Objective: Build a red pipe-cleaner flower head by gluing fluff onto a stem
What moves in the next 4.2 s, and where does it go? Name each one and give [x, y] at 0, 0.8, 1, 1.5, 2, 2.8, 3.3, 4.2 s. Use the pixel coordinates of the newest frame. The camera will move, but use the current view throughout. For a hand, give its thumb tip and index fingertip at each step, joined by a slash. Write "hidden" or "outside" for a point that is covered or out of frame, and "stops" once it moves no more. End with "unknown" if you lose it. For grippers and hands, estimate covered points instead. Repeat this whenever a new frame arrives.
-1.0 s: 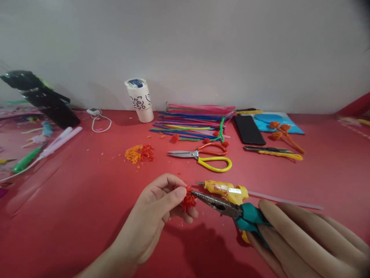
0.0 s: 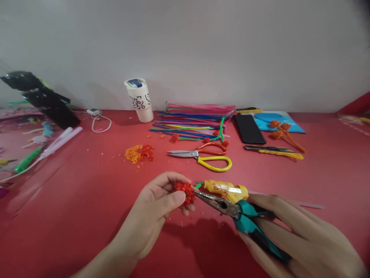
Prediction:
teal-handled needle-nose pliers: [237, 212] [237, 210] [239, 211] [245, 209] [237, 210] [240, 209] [243, 208] [237, 210]
left hand: [188, 192]/[189, 184] [193, 197]/[187, 185] [193, 197]/[186, 187] [189, 191]/[182, 182] [193, 198]/[184, 184] [191, 197]/[188, 188] [186, 192]/[179, 172] [192, 198]/[188, 179]
right hand: [252, 220]/[241, 224] [252, 223]/[241, 223] [255, 226]/[242, 217] [257, 222]/[249, 219] [252, 218]/[245, 225] [255, 223]/[247, 215] [254, 218]/[247, 218] [251, 221]/[244, 227]

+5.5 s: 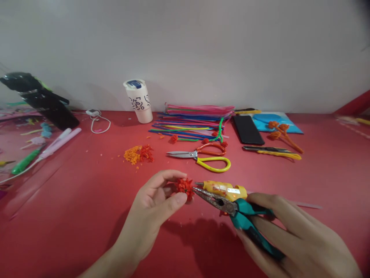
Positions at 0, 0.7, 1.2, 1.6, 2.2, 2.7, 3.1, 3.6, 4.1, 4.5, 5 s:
teal-handled needle-nose pliers: [235, 210] [234, 210] [234, 210] [245, 209] [233, 210] [235, 210] [236, 208] [244, 209] [233, 208] [234, 209] [236, 205]
left hand: [185, 192]/[184, 179] [188, 191]/[187, 184] [187, 195]/[184, 188] [185, 188]/[180, 181] [187, 191]/[178, 187] [186, 190]/[178, 185] [187, 195]/[188, 186] [187, 189]/[183, 177] [189, 196]/[188, 184] [190, 196]/[188, 186] [187, 190]/[185, 181]
right hand: [248, 217]/[242, 222] [249, 220]/[240, 226] [247, 224]/[240, 217] [252, 221]/[244, 220] [246, 221]/[240, 226] [249, 223]/[236, 216] [249, 224]/[241, 217] [254, 219]/[247, 221] [248, 217]/[241, 223] [248, 223]/[237, 220] [249, 216]/[242, 216]

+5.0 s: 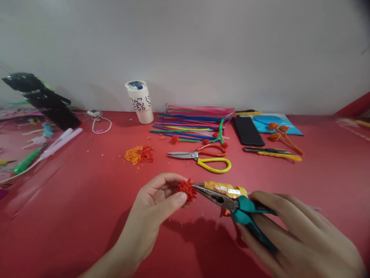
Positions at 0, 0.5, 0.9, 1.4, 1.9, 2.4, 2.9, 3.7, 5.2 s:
left hand: [188, 191]/[186, 182] [188, 192]/[185, 178] [189, 195]/[187, 184] [188, 194]/[187, 177] [188, 191]/[185, 182] [190, 193]/[186, 184] [187, 191]/[182, 186] stops
right hand: [249, 217]/[242, 217] [248, 219]/[241, 223] [246, 221]/[236, 220] [247, 217]/[238, 214] [241, 224]/[234, 223] [246, 223]/[239, 229] [244, 223]/[236, 226] [246, 221]/[240, 219] [244, 226]/[236, 217]

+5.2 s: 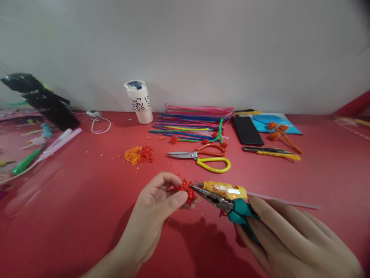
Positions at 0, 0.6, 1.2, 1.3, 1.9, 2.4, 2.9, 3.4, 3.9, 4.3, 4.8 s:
left hand: [190, 192]/[181, 188] [186, 189]/[180, 184] [187, 191]/[181, 186] [187, 192]/[181, 186] [186, 190]/[180, 187] [185, 188]/[181, 175] [190, 194]/[182, 181] [187, 193]/[183, 184] [186, 190]/[182, 185] [183, 187]/[179, 179] [189, 196]/[185, 184]
right hand: [243, 226]/[235, 216] [241, 216]/[235, 220] [239, 223]/[232, 227] [241, 223]/[232, 226] [245, 227]/[236, 219] [239, 224]/[232, 226] [238, 222]/[232, 226] [242, 221]/[234, 224] [240, 229]/[229, 218] [245, 217]/[236, 218] [238, 222]/[232, 228]

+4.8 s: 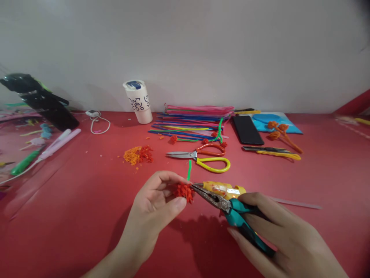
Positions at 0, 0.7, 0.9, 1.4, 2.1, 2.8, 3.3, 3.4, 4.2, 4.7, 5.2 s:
left hand: [188, 197]/[184, 184] [185, 195]/[182, 186] [186, 193]/[183, 184] [183, 188]/[183, 179] [189, 198]/[183, 181] [187, 194]/[182, 182] [186, 196]/[180, 180] [188, 200]/[185, 180] [184, 196]/[180, 181] [186, 197]/[186, 181] [188, 195]/[186, 182]
right hand: [238, 223]/[232, 229] [243, 226]/[234, 219] [244, 227]/[237, 218] [243, 222]/[236, 223] [238, 225]/[232, 230] [240, 228]/[233, 218] [237, 222]/[233, 228] [236, 222]/[233, 232] [239, 227]/[239, 237] [240, 224]/[233, 230] [243, 226]/[235, 220]

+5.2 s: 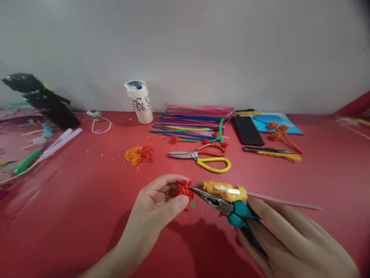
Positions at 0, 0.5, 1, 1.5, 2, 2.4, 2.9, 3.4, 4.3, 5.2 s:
red pipe-cleaner flower with green stem: [185, 191] [184, 185] [183, 186] [183, 187] [179, 181] [177, 185] [179, 183] [187, 196] [188, 192] [187, 190]
teal-handled needle-nose pliers: [232, 208] [236, 203] [229, 206] [229, 207] [237, 189] [199, 214] [201, 218] stops
yellow hot glue gun: [230, 191] [230, 191] [230, 191] [230, 191] [230, 191] [230, 191] [232, 195] [251, 175] [273, 228] [264, 228]
left hand: [189, 195]/[187, 182] [185, 190]/[183, 175] [186, 192]/[185, 178] [183, 188]/[185, 174] [171, 177]/[180, 170] [171, 176]/[181, 177] [176, 182]/[182, 177] [184, 197]/[185, 184] [190, 194]/[188, 185] [189, 189]/[185, 183]
right hand: [243, 226]/[235, 219] [243, 218]/[237, 221] [234, 225]/[232, 235] [235, 226]/[235, 237] [235, 203]/[238, 216] [204, 222]/[206, 225] [230, 203]/[250, 221] [252, 194]/[248, 195] [247, 234]/[246, 237] [236, 233]/[217, 205]

